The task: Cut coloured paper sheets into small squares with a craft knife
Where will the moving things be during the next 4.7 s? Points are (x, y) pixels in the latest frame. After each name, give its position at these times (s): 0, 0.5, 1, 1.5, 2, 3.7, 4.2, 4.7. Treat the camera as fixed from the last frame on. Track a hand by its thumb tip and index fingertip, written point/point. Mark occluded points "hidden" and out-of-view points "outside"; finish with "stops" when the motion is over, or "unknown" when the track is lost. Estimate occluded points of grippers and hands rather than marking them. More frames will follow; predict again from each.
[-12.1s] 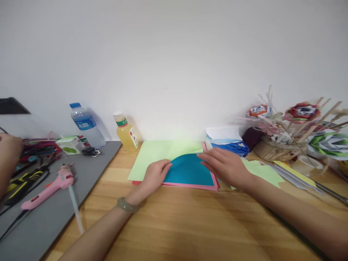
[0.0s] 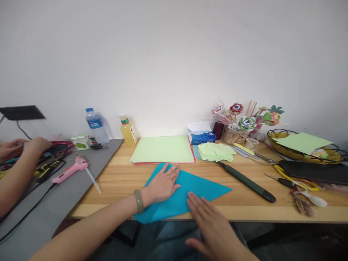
teal paper sheet: (181, 194) (181, 195) (182, 196) (180, 195) (179, 196) (192, 215) (185, 222) (192, 224)
left hand: (182, 186)/(182, 174) (182, 187)/(181, 174) (182, 187)/(181, 173) (248, 248)/(232, 212) (184, 237)/(188, 216) (180, 224)/(185, 229) (149, 211)/(153, 225) (163, 222)/(161, 223)
right hand: (192, 239)/(187, 202) (144, 257)/(134, 235) (224, 217)/(221, 192) (236, 230)/(228, 209) (234, 223)/(230, 207) unknown

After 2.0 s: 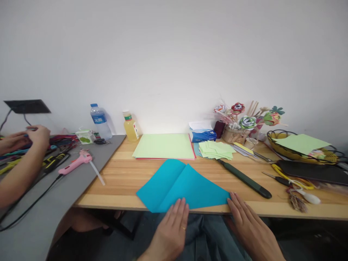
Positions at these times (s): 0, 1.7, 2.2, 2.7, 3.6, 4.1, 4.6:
teal paper sheet: (179, 189) (191, 206) (185, 212) (191, 213) (183, 190) (184, 172) (184, 173)
left hand: (184, 225)/(187, 207) (180, 213)/(184, 219) (151, 201)/(154, 215) (164, 211)/(162, 212) (153, 189)/(161, 183) (157, 180)/(152, 185) (158, 180)/(152, 184)

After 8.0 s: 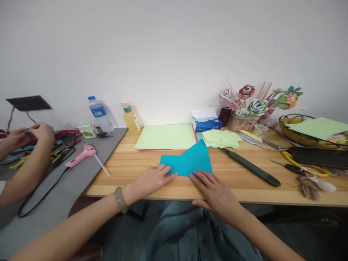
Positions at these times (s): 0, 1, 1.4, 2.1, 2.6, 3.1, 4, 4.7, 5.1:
left hand: (166, 180)/(176, 174) (156, 173)/(168, 171) (186, 161)/(193, 155) (190, 164)/(192, 159) (192, 160)/(195, 156) (186, 183)/(195, 171) (187, 184)/(198, 177) (188, 184)/(198, 178) unknown
right hand: (192, 202)/(190, 177) (216, 187)/(213, 175) (214, 163)/(207, 153) (209, 174)/(200, 161) (207, 174)/(196, 167) (203, 176)/(196, 173) (203, 173)/(204, 177) (204, 174)/(207, 179) (205, 179)/(200, 173)

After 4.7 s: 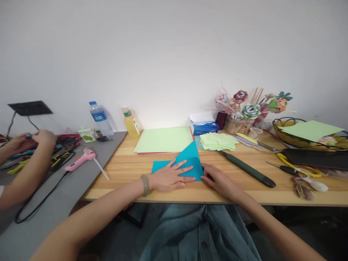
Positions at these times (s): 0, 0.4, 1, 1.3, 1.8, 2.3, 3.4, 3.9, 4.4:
teal paper sheet: (185, 165) (186, 165) (184, 166) (182, 167) (184, 166) (189, 172) (191, 177) stops
dark green craft knife: (248, 169) (248, 169) (248, 169) (248, 169) (247, 166) (247, 166) (241, 192) (244, 205) (242, 206)
right hand: (202, 176)/(205, 181) (202, 180)/(198, 175) (203, 196)/(196, 180) (203, 196)/(196, 179) (239, 173)/(244, 154) (251, 171)/(247, 168) (235, 186)/(246, 197) (243, 197)/(246, 205) (242, 200)/(250, 213)

